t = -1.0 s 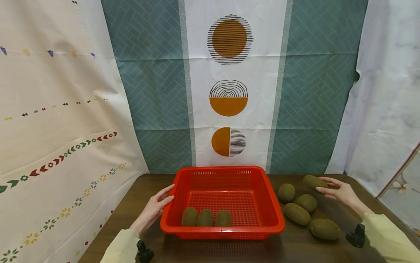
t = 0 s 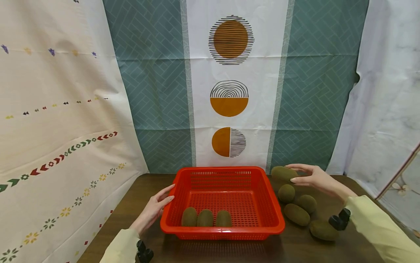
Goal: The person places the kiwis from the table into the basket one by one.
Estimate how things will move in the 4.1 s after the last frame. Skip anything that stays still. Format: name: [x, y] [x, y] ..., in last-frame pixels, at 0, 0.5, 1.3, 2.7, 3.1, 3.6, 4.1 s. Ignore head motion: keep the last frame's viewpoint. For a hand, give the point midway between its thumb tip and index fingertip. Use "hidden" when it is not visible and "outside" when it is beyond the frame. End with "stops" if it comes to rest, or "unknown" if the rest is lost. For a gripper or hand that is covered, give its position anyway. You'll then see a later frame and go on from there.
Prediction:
brown kiwi: [284, 175] [269, 175] [248, 195] [242, 219] [240, 218] [241, 218] [244, 218]
right hand: [290, 174] [273, 173] [247, 191] [238, 217] [237, 214] [238, 211] [238, 188]

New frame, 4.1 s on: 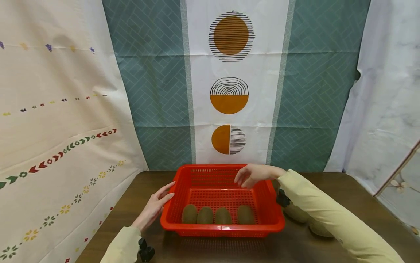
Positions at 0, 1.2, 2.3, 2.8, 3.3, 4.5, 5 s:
brown kiwi: [306, 199] [306, 199] [306, 199] [305, 202] [306, 202] [301, 182] [286, 174]
right hand: [238, 186] [300, 184] [306, 196] [309, 199] [310, 201] [304, 183] [289, 175]

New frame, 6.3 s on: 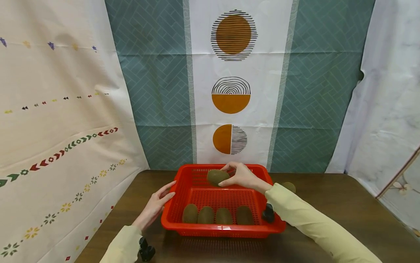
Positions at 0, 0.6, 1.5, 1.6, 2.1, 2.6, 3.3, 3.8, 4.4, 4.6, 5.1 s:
brown kiwi: [219, 178] [205, 187] [197, 195] stops
right hand: [218, 178] [203, 188] [196, 196] [196, 197] [199, 195] [203, 186] [235, 163] [272, 163] [307, 185] [315, 192] [324, 213]

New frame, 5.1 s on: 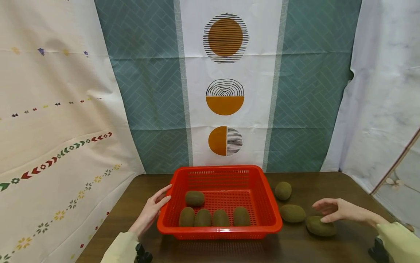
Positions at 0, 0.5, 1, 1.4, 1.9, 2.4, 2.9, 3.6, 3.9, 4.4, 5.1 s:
brown kiwi: [321, 226] [322, 227] [322, 227] [318, 215] [299, 197] [271, 186] [245, 185] [221, 191] [216, 195] [214, 200] [213, 204]
right hand: [319, 212] [320, 220] [320, 220] [317, 208] [299, 192] [271, 181] [243, 181] [216, 189] [211, 194] [209, 198] [210, 198]

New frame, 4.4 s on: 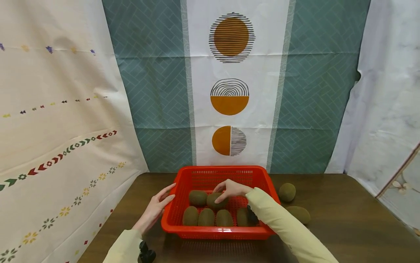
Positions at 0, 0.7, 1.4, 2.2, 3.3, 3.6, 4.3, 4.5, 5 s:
right hand: [212, 198] [213, 198] [220, 174] [254, 158] [294, 191] [295, 199] [295, 211] stops

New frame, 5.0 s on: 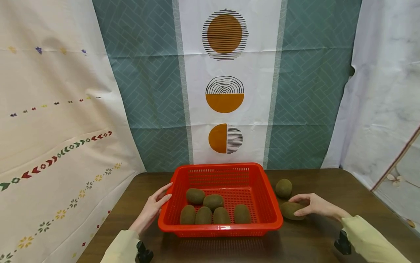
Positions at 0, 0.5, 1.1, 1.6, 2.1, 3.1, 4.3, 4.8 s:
brown kiwi: [293, 210] [294, 201] [287, 179] [270, 169] [248, 165] [221, 180] [219, 190] [219, 190]
right hand: [291, 208] [294, 197] [287, 177] [270, 167] [247, 163] [217, 180] [215, 188] [215, 183]

